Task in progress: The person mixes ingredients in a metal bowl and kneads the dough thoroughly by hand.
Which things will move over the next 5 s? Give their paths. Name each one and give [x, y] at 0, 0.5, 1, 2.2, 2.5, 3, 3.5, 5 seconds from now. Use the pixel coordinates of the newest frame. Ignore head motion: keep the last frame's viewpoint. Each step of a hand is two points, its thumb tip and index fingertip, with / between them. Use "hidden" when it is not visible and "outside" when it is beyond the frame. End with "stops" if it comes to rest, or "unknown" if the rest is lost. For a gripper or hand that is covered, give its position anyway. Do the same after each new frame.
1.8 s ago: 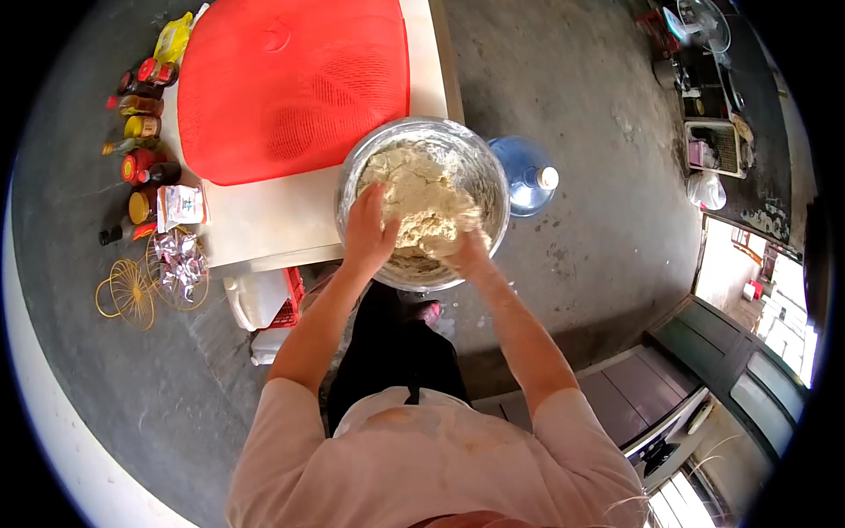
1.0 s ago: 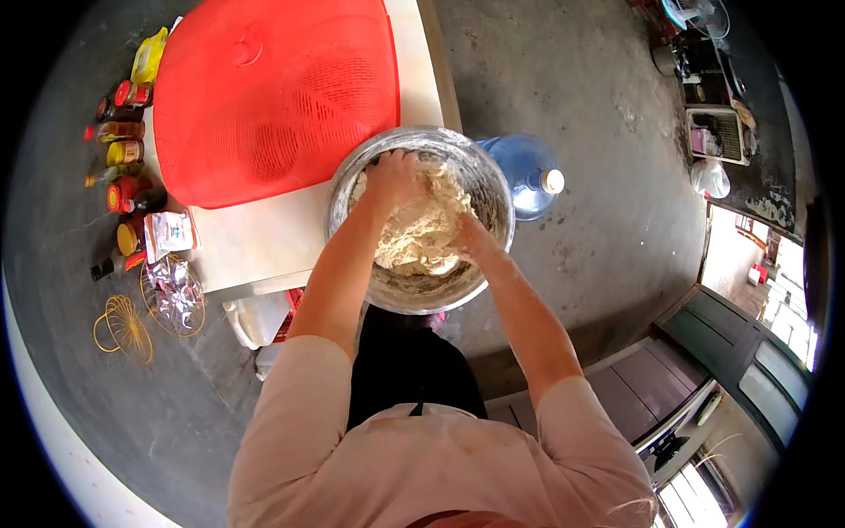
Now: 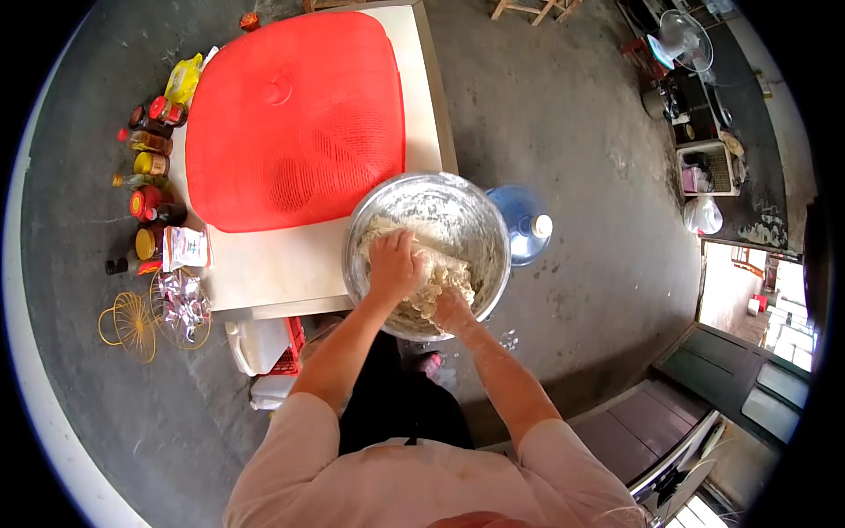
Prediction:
metal mixing bowl: [426, 256] [426, 256] [426, 256] [458, 244] [480, 214] [547, 113] outside [400, 16]
lump of dough: [420, 271] [421, 258] [411, 261] [455, 256] [481, 228] [549, 130] [489, 3] [399, 28]
left hand: [420, 257]/[410, 237] [434, 240]/[419, 218] [332, 270]/[337, 270] [467, 308]/[475, 309] [500, 278]/[508, 278] [572, 181]/[577, 181] [513, 34]/[518, 37] [409, 1]/[403, 5]
right hand: [423, 308]/[430, 303] [436, 278]/[441, 276] [456, 275]/[440, 269] [462, 275]/[456, 268] [500, 244]/[482, 224] [565, 133]/[550, 132] outside/[492, 5] [394, 11]/[393, 21]

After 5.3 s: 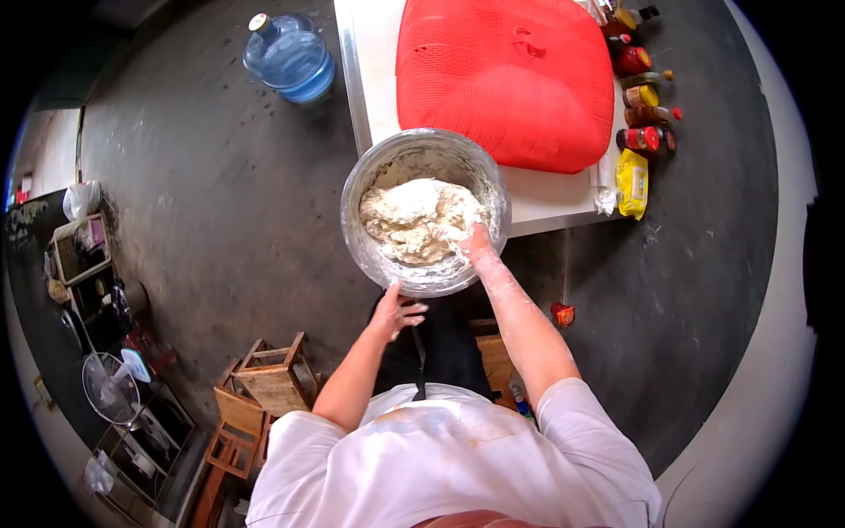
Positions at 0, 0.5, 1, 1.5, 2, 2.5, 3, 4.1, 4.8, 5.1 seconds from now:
left hand: [401, 282]/[410, 284] [428, 200]/[412, 171] [413, 168]/[412, 164] [422, 221]/[411, 202] [416, 182]/[402, 173] [415, 188]/[404, 193] [388, 190]/[386, 193] [417, 214]/[399, 191] [391, 184]/[378, 175] [390, 208]/[372, 206]
right hand: [441, 232]/[443, 218] [450, 231]/[453, 224] [453, 206]/[457, 200] [441, 262]/[434, 243] [435, 216]/[435, 201] [435, 249]/[434, 234] [440, 230]/[445, 219] [433, 238]/[435, 225] [428, 232]/[431, 211] [426, 222]/[426, 208]

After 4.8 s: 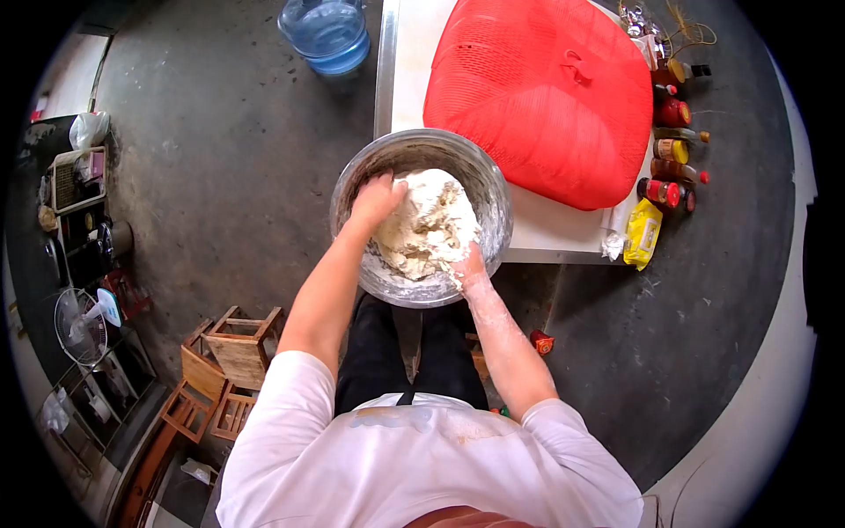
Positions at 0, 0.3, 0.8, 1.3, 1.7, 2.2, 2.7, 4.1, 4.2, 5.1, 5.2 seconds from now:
left hand: [405, 184]/[393, 170] [398, 207]/[379, 201] [413, 167]/[429, 177] [441, 235]/[436, 215] [440, 201]/[429, 184] [420, 239]/[400, 184] [407, 213]/[385, 185] [369, 225]/[381, 214] [377, 232]/[388, 223] [445, 256]/[459, 264] [440, 249]/[452, 254]
right hand: [434, 243]/[440, 221] [432, 231]/[435, 215] [453, 200]/[448, 195] [434, 254]/[436, 236] [438, 217]/[440, 207] [434, 241]/[443, 209] [435, 219]/[443, 219] [410, 242]/[412, 219] [431, 220]/[423, 199] [483, 226]/[457, 197] [471, 232]/[455, 202]

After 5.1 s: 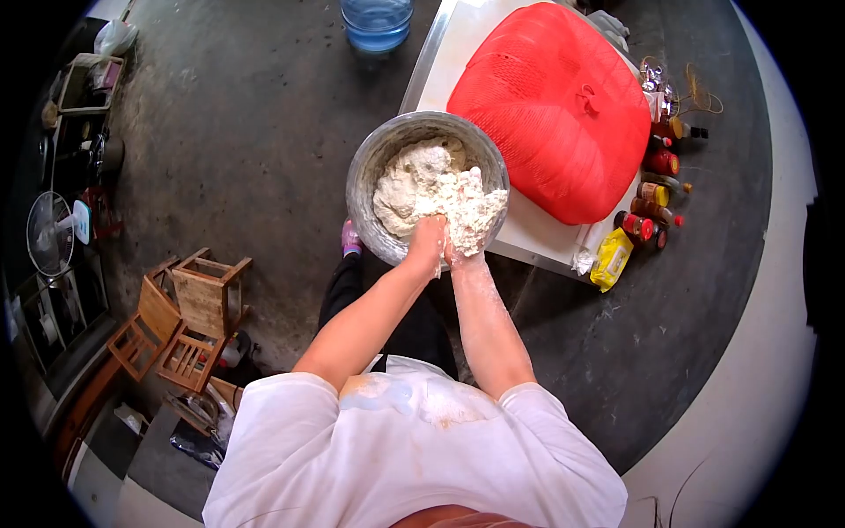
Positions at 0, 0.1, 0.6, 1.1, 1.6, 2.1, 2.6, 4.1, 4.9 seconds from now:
left hand: [444, 219]/[455, 230] [441, 212]/[450, 220] [444, 215]/[448, 218] [445, 212]/[452, 217] [433, 217]/[427, 207] [422, 228]/[408, 218] [441, 237]/[447, 243] [433, 190]/[436, 196] [436, 221]/[430, 193]
right hand: [488, 195]/[469, 170] [476, 198]/[465, 174] [470, 200]/[469, 182] [455, 210]/[448, 197] [438, 220]/[435, 207] [439, 210]/[442, 207] [419, 217]/[427, 206] [433, 234]/[428, 215] [438, 225]/[440, 203]

